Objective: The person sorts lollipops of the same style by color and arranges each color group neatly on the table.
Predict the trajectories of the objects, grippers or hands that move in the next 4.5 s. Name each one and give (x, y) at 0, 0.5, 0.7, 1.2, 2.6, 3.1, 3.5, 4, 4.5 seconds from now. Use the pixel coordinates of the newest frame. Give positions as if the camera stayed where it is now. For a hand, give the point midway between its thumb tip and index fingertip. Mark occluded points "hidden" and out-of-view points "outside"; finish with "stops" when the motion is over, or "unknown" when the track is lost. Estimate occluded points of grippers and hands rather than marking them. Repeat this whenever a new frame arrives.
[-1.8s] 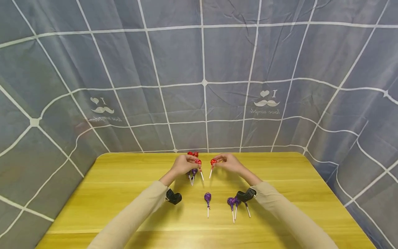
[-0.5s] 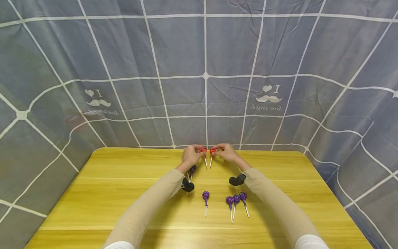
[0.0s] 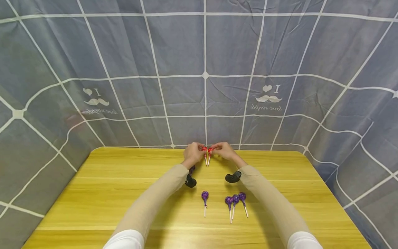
left hand: (204, 149) (206, 150) (206, 151) (207, 150) (205, 148) (204, 149) (203, 155) (203, 166) (198, 178)
right hand: (209, 150) (210, 150) (211, 151) (212, 152) (213, 150) (217, 152) (223, 158) (229, 170) (236, 181)

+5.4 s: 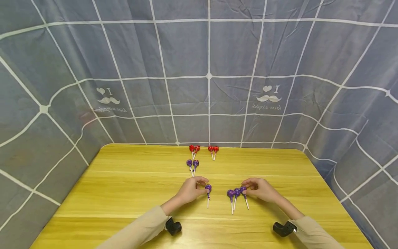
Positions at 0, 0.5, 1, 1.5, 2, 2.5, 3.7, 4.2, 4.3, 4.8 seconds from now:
purple lollipop: (208, 192) (209, 192) (208, 192) (209, 192) (210, 192) (210, 192) (211, 176) (211, 168) stops
purple lollipop: (244, 194) (244, 193) (245, 193) (245, 193) (245, 192) (246, 192) (230, 173) (222, 167) (221, 166) (217, 166)
left hand: (206, 187) (208, 188) (208, 188) (208, 188) (208, 188) (208, 189) (209, 171) (209, 164) stops
right hand: (241, 189) (240, 190) (241, 190) (241, 190) (241, 190) (242, 190) (228, 169) (220, 164) (219, 163) (216, 163)

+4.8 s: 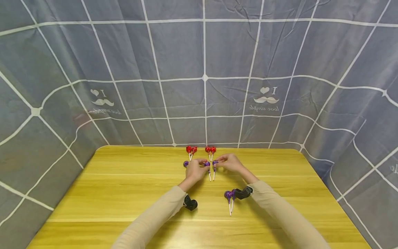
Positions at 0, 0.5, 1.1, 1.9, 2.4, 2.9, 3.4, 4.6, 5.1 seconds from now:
left hand: (206, 164) (207, 164) (208, 164) (207, 164) (209, 168) (218, 182) (225, 192) (228, 195) (228, 195)
right hand: (213, 164) (212, 165) (212, 165) (215, 166) (224, 169) (233, 178) (235, 188) (232, 194) (232, 194)

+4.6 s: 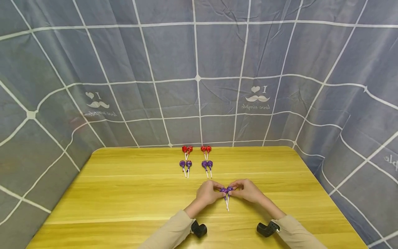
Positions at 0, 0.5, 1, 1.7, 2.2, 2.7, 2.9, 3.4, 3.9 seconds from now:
purple lollipop: (225, 194) (225, 194) (225, 194) (224, 191) (220, 179) (220, 168) (221, 165) (224, 165) hidden
purple lollipop: (229, 193) (230, 193) (229, 193) (228, 191) (229, 179) (232, 169) (232, 168) (231, 166) hidden
left hand: (223, 192) (223, 191) (223, 191) (221, 188) (218, 174) (218, 163) (219, 161) (222, 161) unknown
right hand: (227, 191) (227, 191) (227, 190) (227, 189) (228, 177) (230, 166) (230, 165) (229, 162) unknown

